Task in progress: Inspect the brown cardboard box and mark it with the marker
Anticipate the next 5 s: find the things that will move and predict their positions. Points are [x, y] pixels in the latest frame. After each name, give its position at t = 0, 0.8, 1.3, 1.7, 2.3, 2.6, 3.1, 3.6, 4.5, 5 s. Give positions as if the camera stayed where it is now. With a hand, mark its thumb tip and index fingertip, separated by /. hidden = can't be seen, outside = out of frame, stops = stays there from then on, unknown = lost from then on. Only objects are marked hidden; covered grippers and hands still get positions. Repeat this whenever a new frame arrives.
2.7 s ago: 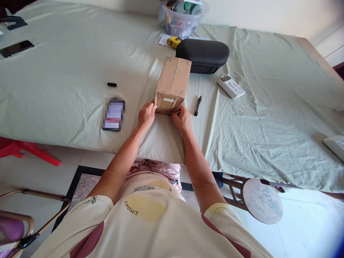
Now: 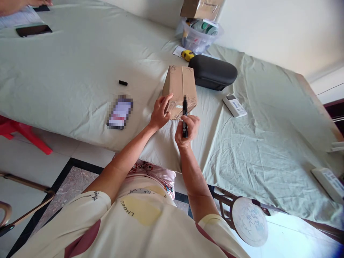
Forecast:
black marker: [185, 117] [177, 121] [211, 114] [201, 115] [205, 120] stops
smartphone with lit screen: [120, 113] [120, 113] [120, 113] [120, 113] [120, 113] [122, 111] [132, 114] [163, 119] [153, 110] [122, 106]
left hand: [172, 111]/[171, 95] [172, 110]/[171, 95] [170, 112]/[168, 95] [164, 113]/[166, 95] [137, 109]/[136, 98] [122, 114]/[108, 111] [134, 124]/[121, 115] [168, 134]/[151, 119] [157, 124]/[140, 111] [125, 118]/[113, 108]
right hand: [179, 122]/[178, 116] [170, 122]/[169, 119] [202, 116]/[206, 110] [193, 122]/[197, 117] [188, 120]/[187, 111] [193, 118]/[193, 110] [204, 117]/[204, 112] [174, 143]/[166, 133] [167, 141]/[161, 133] [192, 121]/[185, 119]

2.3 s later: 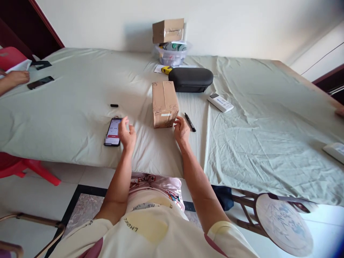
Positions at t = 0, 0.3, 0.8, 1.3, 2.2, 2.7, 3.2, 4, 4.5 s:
smartphone with lit screen: [114, 132] [115, 130] [125, 130] [151, 130] [141, 123] [115, 126] [112, 130] stops
left hand: [128, 126]/[125, 116] [116, 132]/[103, 133] [128, 139]/[115, 134] [159, 142]/[141, 131] [149, 135]/[131, 127] [119, 135]/[108, 129] [161, 130]/[155, 117] [154, 126]/[153, 114] [150, 124]/[150, 113]
right hand: [177, 125]/[175, 117] [181, 122]/[179, 115] [188, 119]/[187, 115] [164, 149]/[157, 141] [159, 149]/[153, 142] [175, 125]/[171, 125] [170, 127]/[173, 122] [168, 127]/[171, 124] [166, 125]/[171, 124]

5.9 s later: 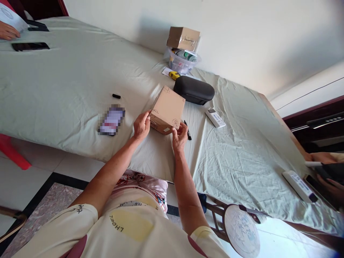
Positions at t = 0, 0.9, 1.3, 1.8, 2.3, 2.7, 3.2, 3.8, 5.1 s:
brown cardboard box with marker scribbles: [167, 110] [166, 112] [166, 111] [168, 110] [173, 112] [176, 116] [168, 113] stops
left hand: [147, 116]/[150, 111] [159, 123]/[152, 111] [153, 119]/[150, 108] [164, 129]/[160, 114] [167, 134]/[166, 122] [162, 127]/[166, 122] [147, 115]/[151, 112] [144, 114]/[148, 110] [151, 118]/[151, 113]
right hand: [172, 126]/[176, 123] [172, 128]/[175, 121] [167, 129]/[169, 121] [166, 129]/[164, 122] [167, 129]/[165, 124] [175, 127]/[173, 122] [181, 126]/[182, 120] [182, 134]/[182, 130] [185, 127]/[185, 124]

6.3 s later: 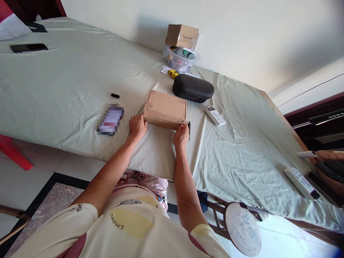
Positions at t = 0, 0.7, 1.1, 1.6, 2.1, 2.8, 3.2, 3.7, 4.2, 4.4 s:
brown cardboard box with marker scribbles: [165, 110] [166, 108] [165, 107] [159, 104] [160, 103] [160, 101] [159, 101] [161, 103] [171, 105] [171, 105]
left hand: [144, 122]/[143, 119] [156, 124]/[142, 112] [154, 121]/[141, 112] [147, 114]/[133, 103] [145, 113]/[136, 104] [148, 115]/[140, 104] [149, 118]/[139, 103] [154, 121]/[142, 104] [154, 118]/[154, 113] [154, 118]/[153, 114]
right hand: [180, 128]/[180, 123] [168, 127]/[184, 121] [170, 127]/[181, 120] [170, 125]/[183, 119] [172, 125]/[187, 116] [173, 126]/[179, 122] [175, 123]/[176, 126] [176, 124]/[173, 130] [171, 124]/[170, 125] [172, 124]/[169, 125]

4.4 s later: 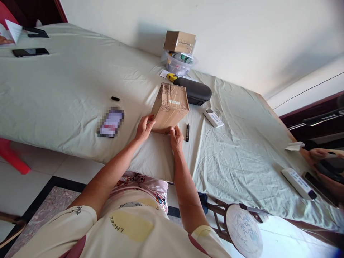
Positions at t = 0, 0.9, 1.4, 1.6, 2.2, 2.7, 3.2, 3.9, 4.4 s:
left hand: [154, 120]/[153, 116] [154, 124]/[153, 118] [152, 119]/[151, 122] [151, 117]/[151, 114] [156, 106]/[162, 94] [148, 123]/[153, 118] [153, 125]/[150, 123] [152, 126]/[153, 118] [150, 124]/[152, 118]
right hand: [171, 127]/[169, 127] [169, 131]/[169, 127] [164, 129]/[169, 130] [164, 130]/[169, 129] [165, 131]/[168, 129] [166, 131]/[168, 129] [167, 129]/[169, 126] [178, 116]/[178, 109] [168, 130]/[169, 131]

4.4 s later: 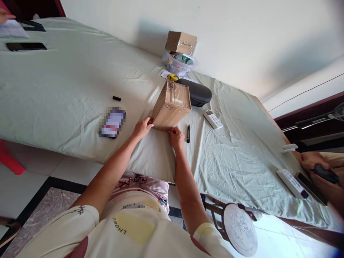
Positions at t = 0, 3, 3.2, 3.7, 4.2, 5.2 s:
left hand: [151, 125]/[154, 119] [157, 123]/[148, 105] [157, 123]/[151, 106] [155, 125]/[152, 108] [154, 124]/[150, 118] [155, 124]/[153, 116]

